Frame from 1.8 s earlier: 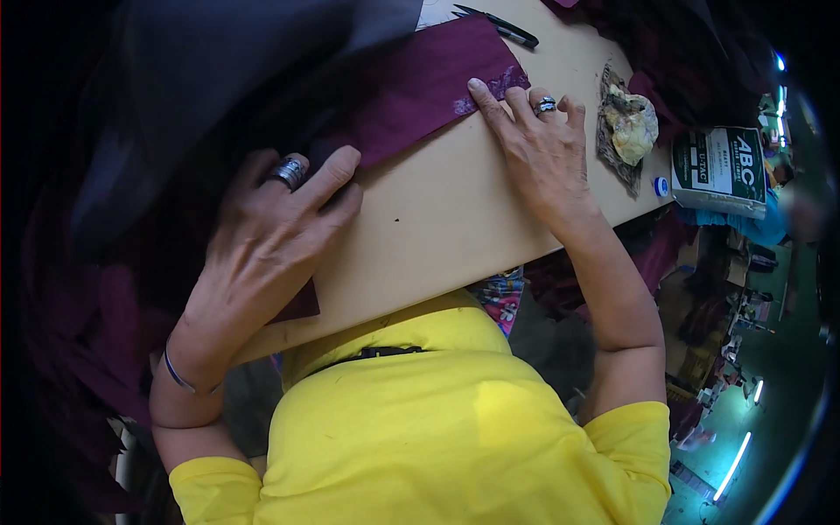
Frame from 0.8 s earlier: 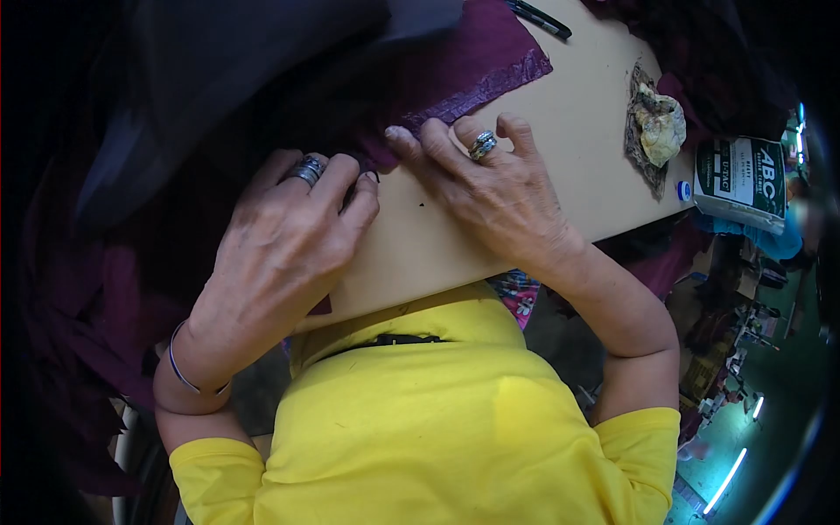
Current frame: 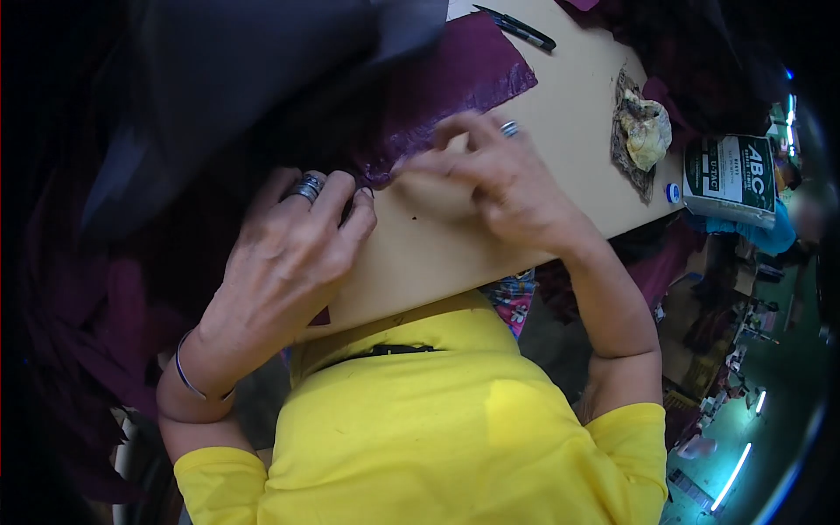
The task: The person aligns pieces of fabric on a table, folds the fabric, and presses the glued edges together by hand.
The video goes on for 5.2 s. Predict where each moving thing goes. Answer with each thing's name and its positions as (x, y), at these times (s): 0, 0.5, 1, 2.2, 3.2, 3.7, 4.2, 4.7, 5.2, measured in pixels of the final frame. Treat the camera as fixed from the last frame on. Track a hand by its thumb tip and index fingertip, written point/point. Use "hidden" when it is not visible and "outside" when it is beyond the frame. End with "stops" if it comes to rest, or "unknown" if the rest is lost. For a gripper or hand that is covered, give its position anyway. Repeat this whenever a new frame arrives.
maroon fabric piece with dark lining: (361, 85) (309, 96) (262, 184) (263, 108) (286, 97) (325, 84) (293, 90) (279, 88) (275, 90)
left hand: (326, 238)/(350, 199) (328, 242)/(353, 200) (463, 241)/(475, 220) (431, 199)/(474, 155) (340, 172)/(396, 135) (344, 185)/(397, 139) (360, 176)/(393, 149) (368, 177)/(390, 152) (367, 186)/(405, 161)
right hand: (475, 173)/(419, 142) (530, 121)/(505, 90) (98, 146)/(44, 197) (527, 155)/(516, 91) (652, 204)/(661, 178) (546, 255)/(565, 221) (568, 260)/(576, 248) (569, 147)/(552, 105) (560, 138)/(556, 104)

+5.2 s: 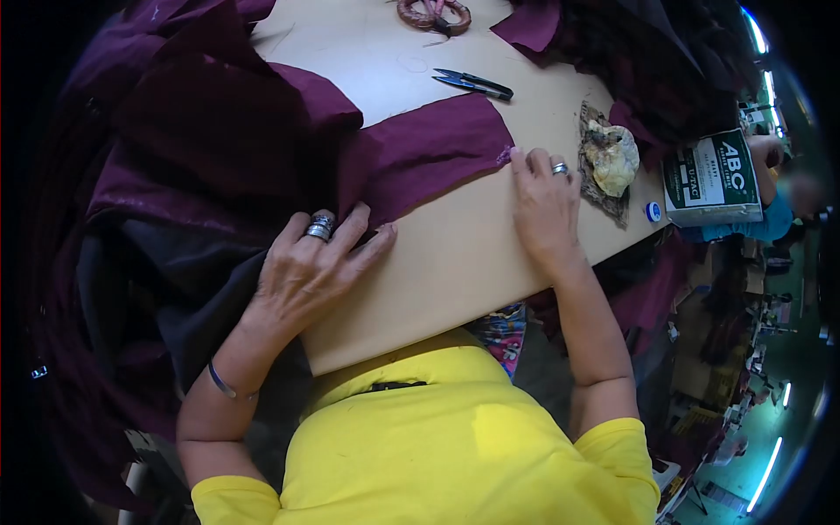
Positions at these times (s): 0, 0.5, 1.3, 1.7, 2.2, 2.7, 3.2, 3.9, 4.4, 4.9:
maroon fabric piece with dark lining: (269, 171) (276, 174) (298, 175) (305, 173) (286, 177) (283, 176) (288, 183) (278, 191) (277, 194) (273, 181)
left hand: (348, 247)/(378, 224) (342, 248)/(359, 233) (340, 245)/(362, 233) (338, 244)/(356, 236) (341, 246)/(357, 235) (340, 251)/(357, 238) (343, 253)/(351, 247) (326, 271)/(349, 248) (319, 276)/(346, 251) (330, 270)/(348, 251)
right hand: (521, 182)/(514, 151) (509, 197)/(479, 160) (603, 293)/(599, 268) (545, 289)/(552, 261) (565, 297)/(569, 282) (479, 228)/(445, 190) (439, 233)/(422, 188) (434, 227)/(395, 194) (402, 249)/(371, 229) (475, 220)/(438, 189)

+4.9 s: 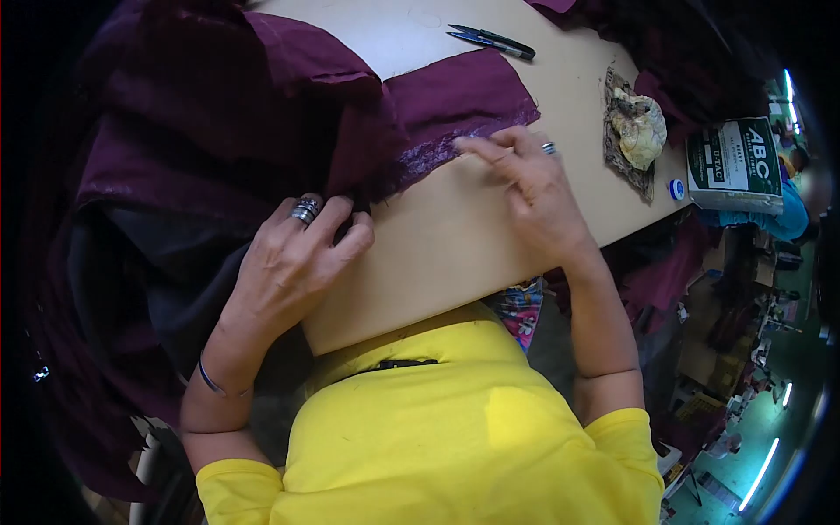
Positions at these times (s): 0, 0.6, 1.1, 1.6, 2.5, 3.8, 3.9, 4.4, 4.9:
maroon fabric piece with dark lining: (269, 144) (264, 143) (263, 141) (258, 136) (253, 135) (207, 158) (209, 155) stops
right hand: (497, 185)/(456, 150) (540, 158)/(513, 118) (546, 156)/(526, 120) (609, 143)/(595, 114) (633, 132)/(653, 118) (630, 143)/(664, 143) stops

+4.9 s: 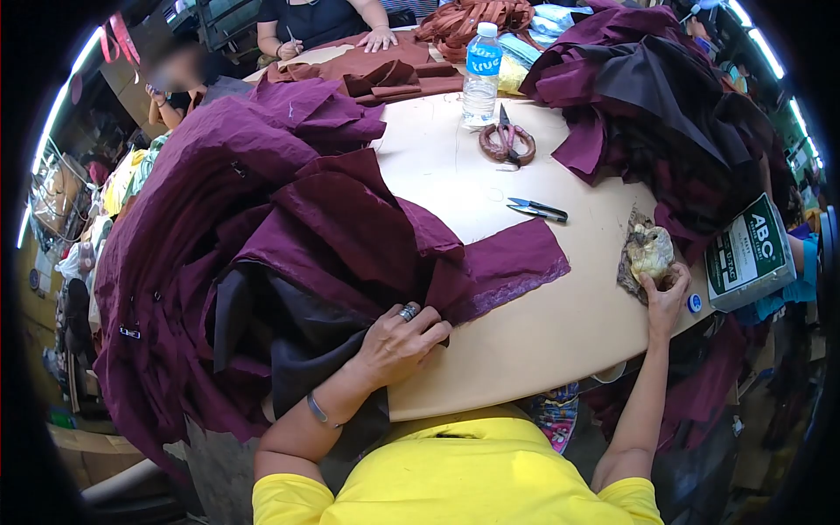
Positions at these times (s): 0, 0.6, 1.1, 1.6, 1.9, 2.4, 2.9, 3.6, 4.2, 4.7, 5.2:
maroon fabric piece with dark lining: (354, 265) (355, 263) (356, 262) (354, 264) (354, 265) (355, 262) (353, 267) (349, 307) (328, 315) (345, 212) (369, 264)
left hand: (429, 343)/(442, 331) (431, 343)/(444, 329) (428, 343)/(443, 330) (428, 341)/(444, 330) (428, 342)/(442, 331) (431, 341)/(444, 329) (428, 342)/(442, 331) (341, 304)/(321, 286) (364, 328)/(363, 313) (239, 164)/(244, 170) (438, 353)/(447, 330)
right hand: (644, 274)/(670, 267) (643, 275)/(668, 272) (644, 273)/(672, 262) (645, 274)/(671, 265) (647, 274)/(668, 259) (652, 278)/(667, 260) (651, 277)/(665, 276) (387, 207)/(376, 146) (258, 197)/(233, 183) (476, 288)/(478, 228) (527, 317)/(529, 278)

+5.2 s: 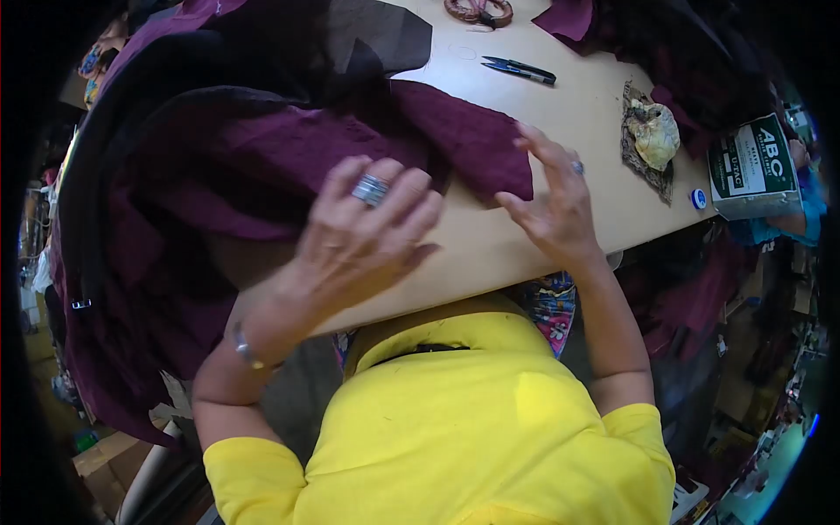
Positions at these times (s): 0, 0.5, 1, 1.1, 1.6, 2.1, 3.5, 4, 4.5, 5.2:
maroon fabric piece with dark lining: (308, 125) (295, 168) (307, 192) (312, 193) (327, 173) (322, 172) (346, 99) (372, 156) (290, 72) (380, 113)
left hand: (409, 228)/(418, 194) (292, 247)/(288, 240) (267, 276)/(265, 266) (285, 272)/(282, 257) (361, 227)/(361, 217) (342, 209)/(347, 210) (172, 150)/(185, 130) (227, 229)/(233, 195) (170, 48)/(169, 28) (225, 133)/(247, 104)
right hand: (519, 179)/(520, 126) (544, 168)/(522, 113) (542, 178)/(516, 128) (540, 179)/(513, 127) (534, 168)/(504, 105) (483, 156)/(436, 97) (521, 49)/outside (598, 90)/(514, 12) unknown

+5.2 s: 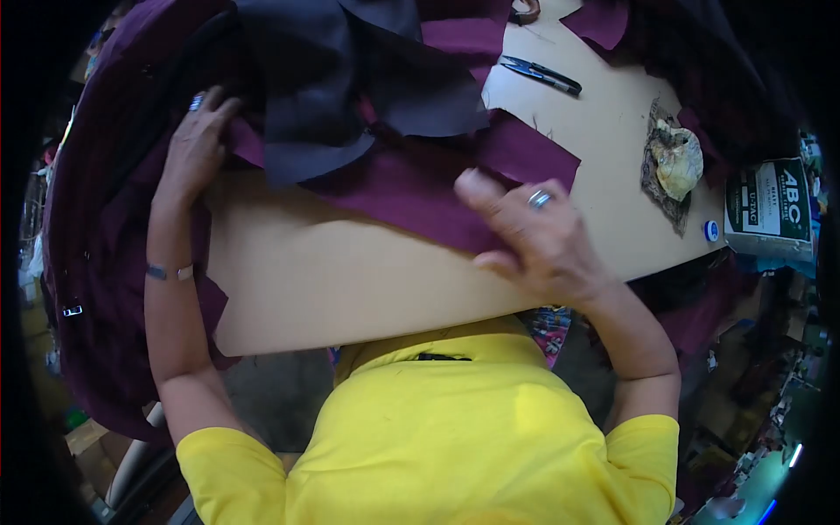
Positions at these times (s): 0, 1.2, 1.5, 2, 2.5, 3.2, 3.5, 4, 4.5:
maroon fabric piece with dark lining: (381, 118) (375, 129) (381, 129) (376, 136) (382, 125) (385, 124) (386, 136) (395, 150) (398, 157)
left hand: (210, 129)/(235, 96) (308, 165)/(329, 152) (333, 187)/(346, 173) (320, 180)/(337, 167) (363, 137)/(362, 106) (377, 173)/(378, 142) (390, 215)/(408, 195) (389, 227)/(425, 208) (405, 256)/(438, 230)
right hand: (489, 232)/(481, 166) (444, 58)/outside (412, 89)/(455, 28) (429, 92)/(426, 22) (427, 80)/(425, 14) (437, 73)/(451, 11) (459, 118)/(466, 49) (490, 178)/(492, 112) (505, 191)/(500, 138)

